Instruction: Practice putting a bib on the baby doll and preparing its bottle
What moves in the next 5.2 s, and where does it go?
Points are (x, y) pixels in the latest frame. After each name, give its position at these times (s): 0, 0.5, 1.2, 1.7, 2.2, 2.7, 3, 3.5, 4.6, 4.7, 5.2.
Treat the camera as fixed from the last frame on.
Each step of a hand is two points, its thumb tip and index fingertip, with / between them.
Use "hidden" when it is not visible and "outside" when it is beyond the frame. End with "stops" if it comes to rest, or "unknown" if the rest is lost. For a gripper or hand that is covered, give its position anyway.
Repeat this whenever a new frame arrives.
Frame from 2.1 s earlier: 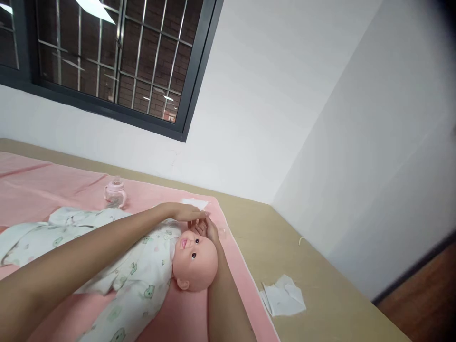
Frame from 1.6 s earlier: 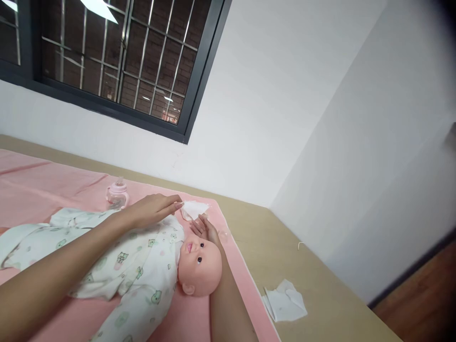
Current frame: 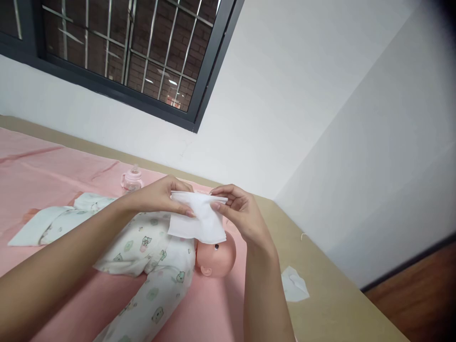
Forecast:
white folded tissue: (198, 217) (183, 213) (195, 248) (194, 245) (197, 237) (197, 234) (198, 233) (202, 241) (200, 234) (202, 239) (195, 250)
left hand: (195, 215)/(189, 212) (197, 201)/(190, 202) (203, 236)/(194, 231) (200, 232)/(194, 228) (197, 226)/(200, 224) (198, 222)/(200, 223) (199, 220)/(205, 223) (202, 232)/(198, 234) (203, 223)/(197, 226) (203, 227)/(196, 228) (201, 235)/(193, 233)
right hand: (212, 203)/(212, 194) (226, 187)/(224, 185) (213, 214)/(214, 215) stops

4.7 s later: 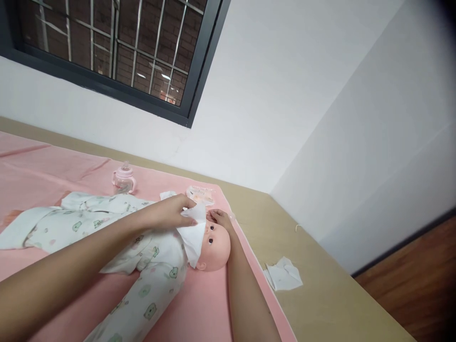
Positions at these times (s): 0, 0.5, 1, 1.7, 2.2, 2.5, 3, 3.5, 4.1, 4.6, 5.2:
white folded tissue: (195, 234) (188, 245) (187, 242) (191, 233) (193, 230) (195, 237) (194, 238) (194, 235) (192, 210) (187, 188) (211, 202)
left hand: (195, 221)/(189, 223) (194, 230)/(186, 228) (190, 225)/(186, 226) (191, 221)/(187, 224) (192, 218)/(194, 221) (196, 228)/(192, 230) (195, 226)/(189, 229) (195, 224)/(191, 226) (194, 202)/(194, 209) (188, 185)/(191, 190) (145, 157)/(148, 151)
right hand: (208, 211)/(210, 213) (209, 212)/(210, 212) (209, 212)/(210, 213) (209, 212)/(210, 213) (209, 212)/(210, 213) (209, 212)/(210, 213) (209, 212)/(209, 213) (208, 212)/(210, 213) (212, 202)/(212, 202) (196, 193)/(192, 183) (225, 197)/(224, 195)

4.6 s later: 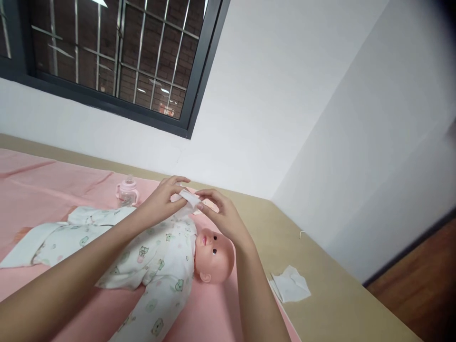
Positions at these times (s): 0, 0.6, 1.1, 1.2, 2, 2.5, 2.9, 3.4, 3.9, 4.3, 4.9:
white folded tissue: (190, 199) (213, 212) (214, 206) (211, 197) (202, 204) stops
baby bottle with pink handles: (128, 193) (128, 193) (128, 193) (128, 193) (134, 186) (138, 182) (168, 193) (178, 204) (174, 202) (173, 203) (169, 203)
clear bottle cap: hidden hidden hidden (226, 223) (226, 223) (232, 214) (219, 184) (200, 188) (188, 187) (180, 190) (183, 197)
left hand: (191, 197)/(194, 201) (148, 170)/(151, 165) (129, 190)/(118, 175) (128, 192)/(118, 176) unknown
right hand: (198, 204)/(195, 195) (227, 206)/(225, 205) (223, 200)/(218, 199) (219, 195)/(216, 190) (231, 206)/(227, 204) (230, 214)/(233, 210) (222, 188)/(222, 180) (203, 195)/(201, 183) (200, 196)/(200, 185) (196, 201)/(199, 191) (186, 208)/(196, 197)

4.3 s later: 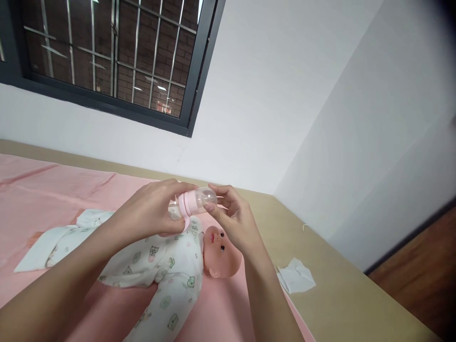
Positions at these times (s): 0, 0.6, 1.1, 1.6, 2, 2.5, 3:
baby bottle with pink handles: (185, 205) (181, 205) (179, 205) (178, 202) (198, 193) (240, 215) (238, 216)
clear bottle cap: (207, 199) (203, 203) (202, 203) (200, 201) (221, 190) (248, 203) (244, 206)
left hand: (179, 218)/(195, 195) (169, 218)/(189, 200) (168, 217)/(185, 201) (171, 214)/(186, 198) (188, 206)/(192, 170) (181, 204)/(180, 191) (155, 201)/(151, 192)
right hand: (205, 201)/(207, 191) (196, 209)/(204, 197) (194, 208)/(204, 197) (193, 204)/(204, 196) (220, 190)/(223, 180) (245, 203)/(248, 195) (238, 211)/(248, 197)

